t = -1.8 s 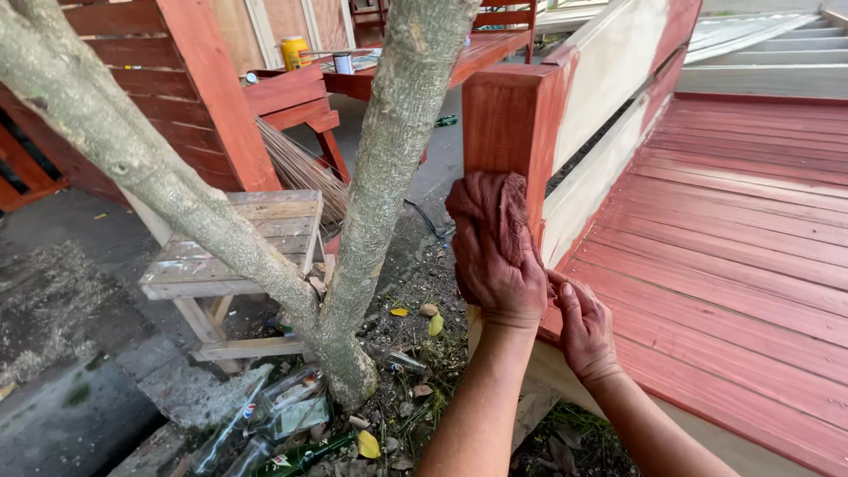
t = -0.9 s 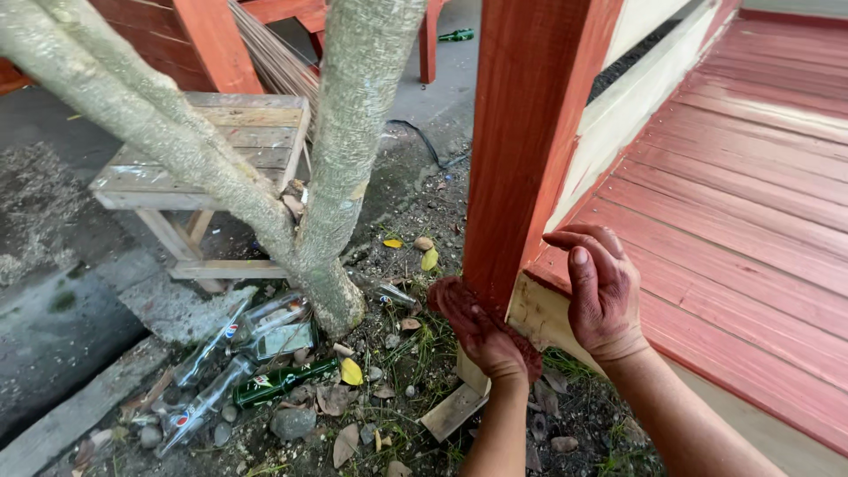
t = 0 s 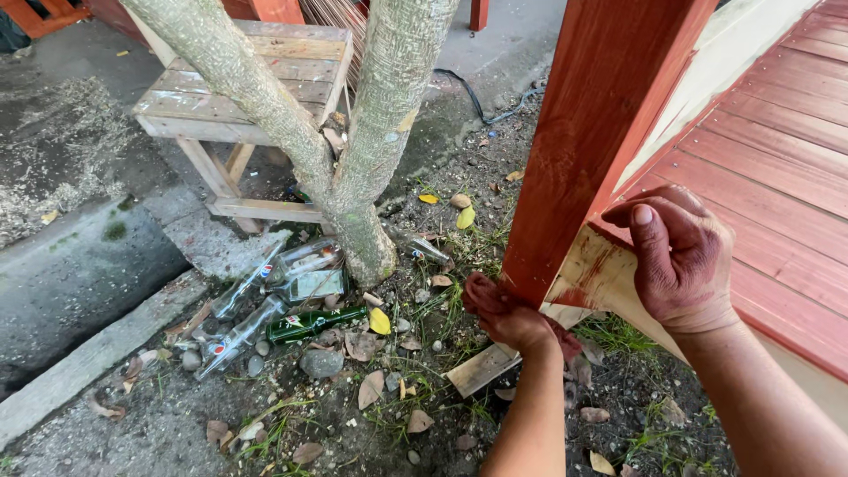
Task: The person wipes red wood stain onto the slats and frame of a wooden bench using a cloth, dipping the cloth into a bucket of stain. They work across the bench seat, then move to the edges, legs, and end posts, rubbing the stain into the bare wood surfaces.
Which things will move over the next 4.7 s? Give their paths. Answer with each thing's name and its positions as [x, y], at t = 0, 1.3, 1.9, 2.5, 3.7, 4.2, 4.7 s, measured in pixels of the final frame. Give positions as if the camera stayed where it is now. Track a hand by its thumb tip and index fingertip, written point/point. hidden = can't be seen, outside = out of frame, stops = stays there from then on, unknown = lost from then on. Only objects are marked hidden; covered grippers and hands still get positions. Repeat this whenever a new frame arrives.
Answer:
red-stained cloth: [496, 302] [506, 314] [510, 298] [515, 285] [497, 346] [494, 371] [502, 350]
left hand: [473, 298]/[468, 273] [492, 317]/[486, 289] [510, 300]/[509, 275] [526, 278]/[518, 254] [475, 330]/[472, 316] [467, 347]/[463, 331] [472, 320]/[471, 307]
right hand: [638, 201]/[614, 214] [632, 207]/[617, 231] [616, 221]/[604, 230] [555, 276]/[545, 268] [562, 284]/[545, 270] stops

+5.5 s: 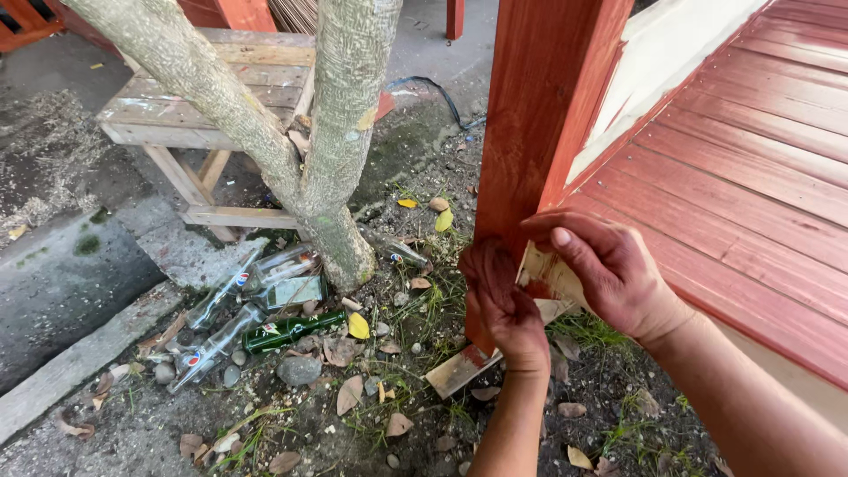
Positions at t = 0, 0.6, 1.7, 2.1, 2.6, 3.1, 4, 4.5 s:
red-stained cloth: [490, 272] [535, 297] [543, 266] [560, 252] [533, 246] [481, 269] [510, 300] [501, 309]
left hand: [505, 278]/[474, 243] [551, 312]/[525, 287] [548, 288]/[535, 258] [580, 272]/[543, 256] [554, 245]/[511, 201] [493, 247]/[451, 227] [466, 273]/[448, 273] [473, 281]/[440, 261]
right hand: [557, 236]/[533, 231] [591, 215]/[562, 204] [591, 216]/[561, 227] [592, 205]/[568, 213] [575, 209]/[555, 210] [522, 302]/[506, 290] [554, 260]/[565, 250] [547, 287]/[548, 258]

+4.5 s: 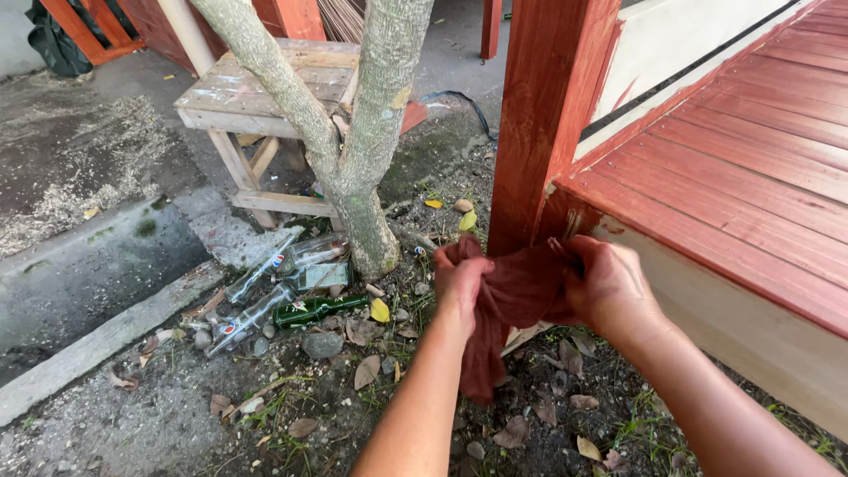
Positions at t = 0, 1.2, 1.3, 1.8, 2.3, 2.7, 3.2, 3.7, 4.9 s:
red-stained cloth: [517, 291] [522, 251] [521, 250] [511, 284] [519, 251] [526, 233] [530, 273] [533, 259] [520, 261]
left hand: [491, 265]/[461, 246] [514, 209]/[484, 197] [516, 207]/[485, 195] [513, 260]/[485, 249] [521, 235]/[490, 221] [524, 234]/[497, 223] [522, 242]/[496, 231] [524, 232]/[495, 220] [526, 235]/[499, 218]
right hand: [562, 270]/[564, 243] [564, 214]/[561, 222] [545, 213]/[563, 229] [524, 260]/[533, 250] [531, 225]/[548, 236] [534, 234]/[538, 229] [542, 220]/[554, 197] [550, 191]/[565, 192] [546, 222]/[554, 187]

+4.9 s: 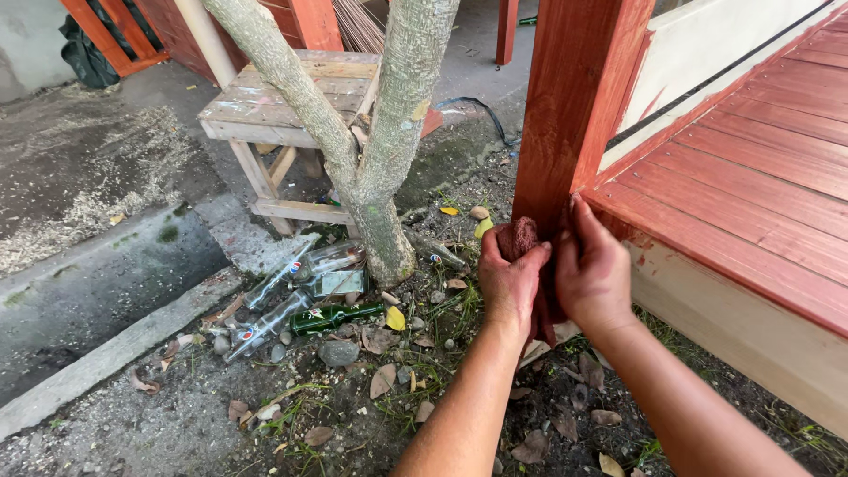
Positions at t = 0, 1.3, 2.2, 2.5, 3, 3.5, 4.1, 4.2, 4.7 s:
red-stained cloth: [541, 272] [532, 346] [575, 320] [558, 318] [540, 335] [531, 338] [504, 345] [504, 342] [509, 334]
left hand: [547, 246]/[519, 228] [529, 310]/[507, 301] [558, 305]/[521, 279] [545, 299]/[520, 280] [536, 320]/[509, 303] [544, 324]/[485, 296] [490, 354]/[473, 358] [493, 345]/[466, 333] [487, 369]/[475, 325]
right hand: [568, 233]/[576, 197] [546, 335]/[543, 281] [621, 287]/[615, 269] [591, 275]/[586, 262] [551, 293]/[547, 282] [558, 295]/[556, 283] [548, 291]/[545, 273] [553, 289]/[546, 274] [548, 306]/[543, 294]

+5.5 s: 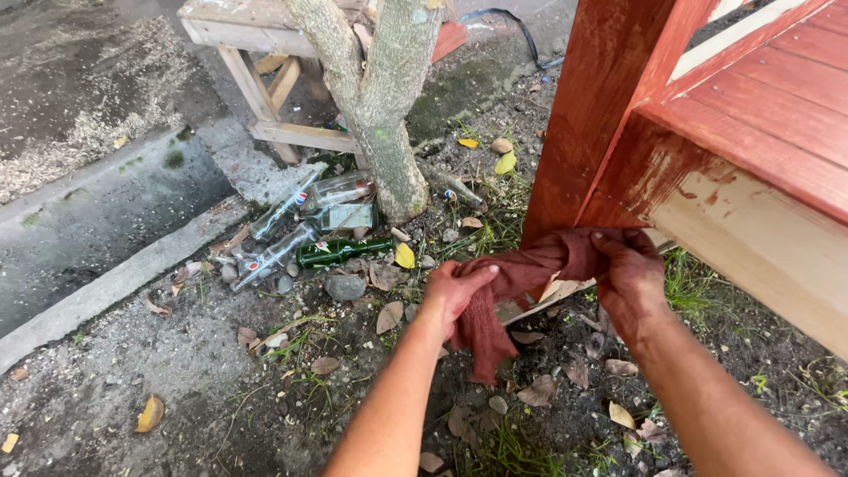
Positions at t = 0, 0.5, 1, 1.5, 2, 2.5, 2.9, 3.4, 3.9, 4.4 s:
red-stained cloth: [519, 272] [517, 311] [525, 285] [525, 297] [530, 297] [534, 274] [533, 292] [544, 263] [550, 258] [579, 267]
left hand: [495, 273]/[471, 269] [509, 337]/[484, 309] [516, 316]/[503, 278] [525, 325]/[508, 294] [538, 320]/[514, 283] [528, 300]/[510, 262] [531, 321]/[511, 281] [535, 302]/[515, 260] [535, 301]/[519, 252] [551, 304]/[537, 252]
right hand: [599, 235]/[608, 218] [566, 265]/[552, 261] [601, 239]/[600, 215] [565, 264]/[574, 254] [554, 255]/[538, 246] [589, 232]/[602, 227] [563, 261]/[556, 243] [598, 217]/[604, 198] [605, 220]/[603, 199] [670, 218]/[660, 208]

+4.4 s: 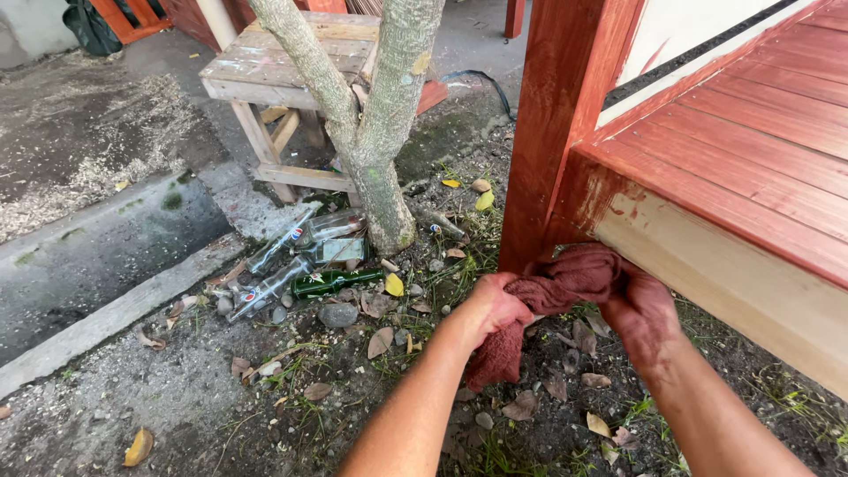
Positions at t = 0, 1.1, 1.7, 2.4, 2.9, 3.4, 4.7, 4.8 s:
red-stained cloth: [550, 289] [523, 317] [510, 335] [520, 331] [513, 312] [517, 301] [517, 330] [519, 337]
left hand: [527, 323]/[514, 278] [532, 333]/[523, 310] [506, 356]/[495, 322] [505, 346]/[506, 315] [488, 335]/[491, 321] [495, 325]/[494, 291] [511, 337]/[512, 316] [521, 331]/[527, 319]
right hand: [621, 243]/[613, 236] [537, 280]/[543, 267] [523, 305]/[524, 297] [529, 305]/[523, 297] [542, 281]/[530, 273] [549, 260]/[556, 253] [533, 303]/[534, 300] [534, 309]/[540, 303]

